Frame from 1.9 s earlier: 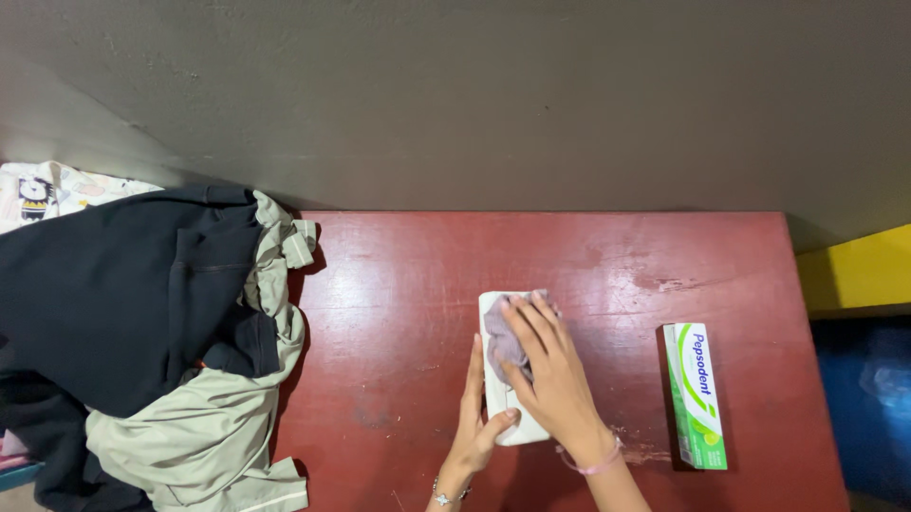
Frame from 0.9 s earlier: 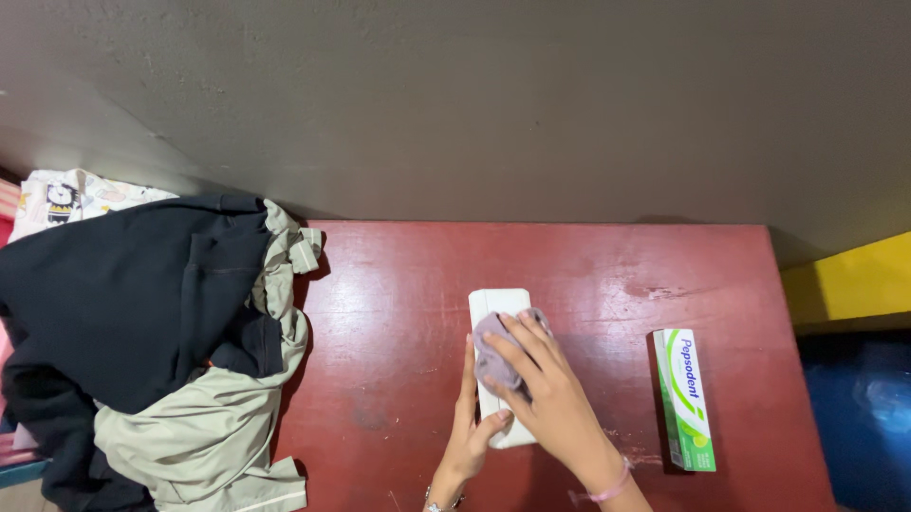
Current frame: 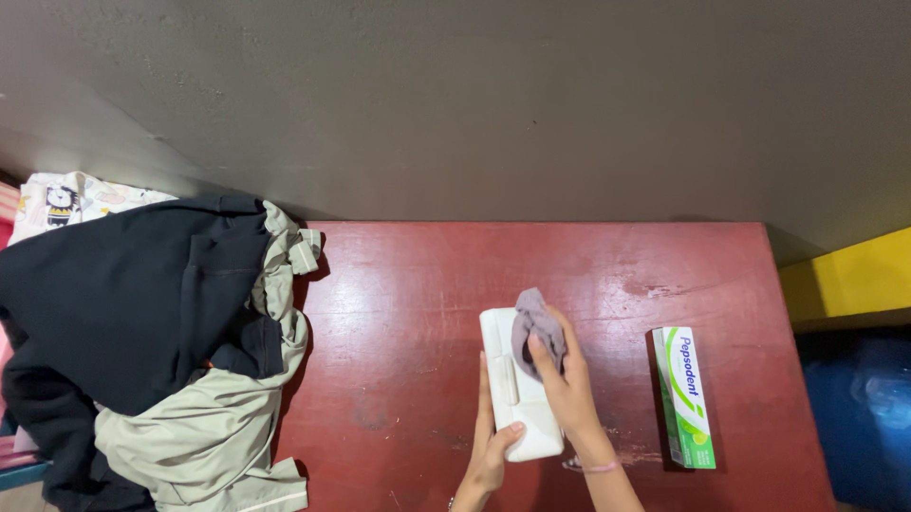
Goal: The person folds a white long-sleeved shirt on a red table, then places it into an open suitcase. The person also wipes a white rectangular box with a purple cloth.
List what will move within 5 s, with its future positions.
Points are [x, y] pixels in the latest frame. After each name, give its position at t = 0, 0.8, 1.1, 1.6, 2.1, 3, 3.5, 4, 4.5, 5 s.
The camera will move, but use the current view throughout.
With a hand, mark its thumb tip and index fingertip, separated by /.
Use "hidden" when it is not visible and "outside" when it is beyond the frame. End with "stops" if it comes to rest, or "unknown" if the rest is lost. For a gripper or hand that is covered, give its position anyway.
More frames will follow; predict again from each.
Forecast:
white rectangular box: [521, 384] [502, 375] [464, 352] [481, 365] [516, 381] [515, 365] [520, 382] [517, 381] [486, 364] [514, 381]
purple cloth: [538, 333] [532, 347] [487, 383] [497, 374] [535, 338] [554, 353] [526, 340] [520, 336] [494, 366] [493, 341]
left hand: [520, 430]/[484, 358] [501, 417]/[466, 352] [468, 386]/[433, 341] [488, 405]/[448, 343] [512, 425]/[482, 357] [488, 394]/[479, 347] [534, 432]/[474, 350] [532, 434]/[473, 351] [498, 407]/[448, 341] [519, 422]/[481, 361]
right hand: [532, 340]/[537, 310] [532, 349]/[526, 328] [487, 396]/[492, 356] [491, 386]/[494, 348] [530, 340]/[539, 310] [551, 367]/[570, 333] [530, 359]/[531, 314] [518, 362]/[515, 318] [517, 398]/[496, 345] [511, 365]/[496, 330]

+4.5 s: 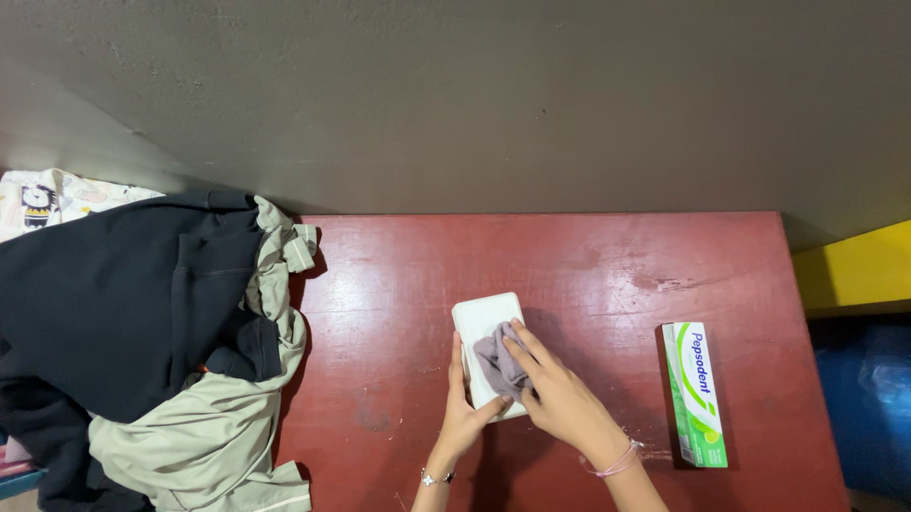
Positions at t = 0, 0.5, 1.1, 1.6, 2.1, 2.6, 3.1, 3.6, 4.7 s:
white rectangular box: [494, 357] [523, 373] [518, 379] [515, 378] [504, 377] stops
purple cloth: [503, 360] [502, 334] [485, 350] [505, 359] [494, 361] [509, 361] [515, 375] [515, 376] [506, 351]
left hand: [507, 400]/[454, 334] [528, 415]/[488, 354] [526, 421]/[497, 373] [518, 420]/[480, 362] [511, 416]/[482, 370] [518, 423]/[471, 360] [516, 428]/[475, 361] [513, 425]/[475, 361] [513, 426]/[466, 362]
right hand: [527, 392]/[505, 338] [520, 358]/[505, 323] [517, 376]/[502, 335] [509, 379]/[516, 354] [512, 388]/[485, 363] [494, 379]/[508, 374] [509, 391]/[497, 373] [515, 405]/[503, 378] [509, 377]/[499, 348]

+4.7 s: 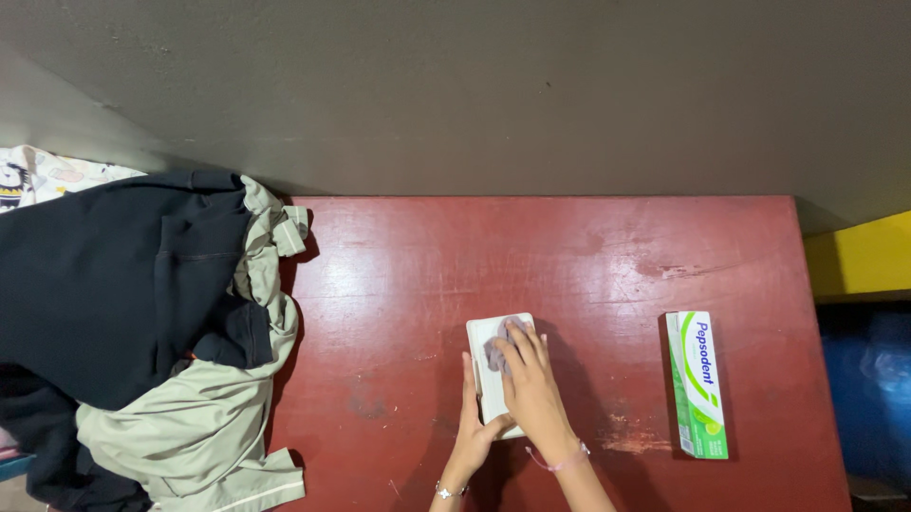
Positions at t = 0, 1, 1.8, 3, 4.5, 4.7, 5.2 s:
white rectangular box: [505, 377] [506, 379] [526, 382] [515, 364] [515, 369] [532, 381] [521, 376]
purple cloth: [504, 346] [507, 336] [520, 328] [510, 374] [505, 364] [523, 336] [509, 339]
left hand: [510, 420]/[464, 355] [514, 417]/[459, 355] [529, 429]/[486, 350] [520, 409]/[476, 341] [514, 412]/[478, 347] [531, 426]/[496, 354] [523, 421]/[485, 350]
right hand: [507, 372]/[497, 343] [507, 364]/[499, 334] [509, 348]/[511, 325] [515, 405]/[502, 367] [499, 397]/[492, 350] [508, 363]/[512, 317] [495, 363]/[498, 320]

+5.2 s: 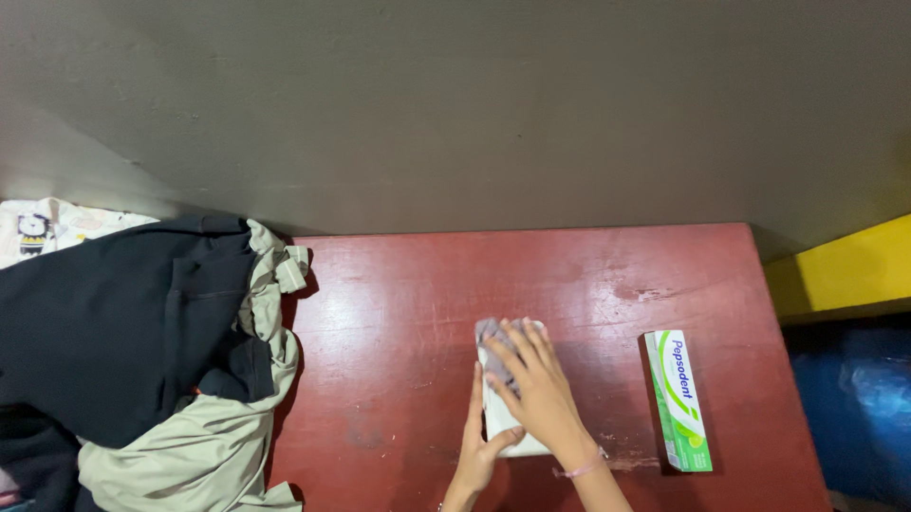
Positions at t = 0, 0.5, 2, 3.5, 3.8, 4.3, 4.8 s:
white rectangular box: [515, 390] [499, 386] [508, 417] [484, 401] [473, 397] [494, 408] [482, 396]
purple cloth: [501, 353] [480, 371] [495, 393] [478, 361] [462, 403] [484, 364] [467, 368]
left hand: [519, 434]/[480, 366] [498, 423]/[463, 368] [505, 466]/[473, 392] [484, 443]/[451, 375] [474, 434]/[440, 377] [491, 451]/[461, 385] [482, 441]/[451, 378]
right hand: [489, 377]/[490, 335] [473, 403]/[470, 358] [486, 418]/[488, 382] [465, 381]/[473, 348] [457, 427]/[456, 396] [475, 383]/[477, 353] [463, 390]/[463, 356]

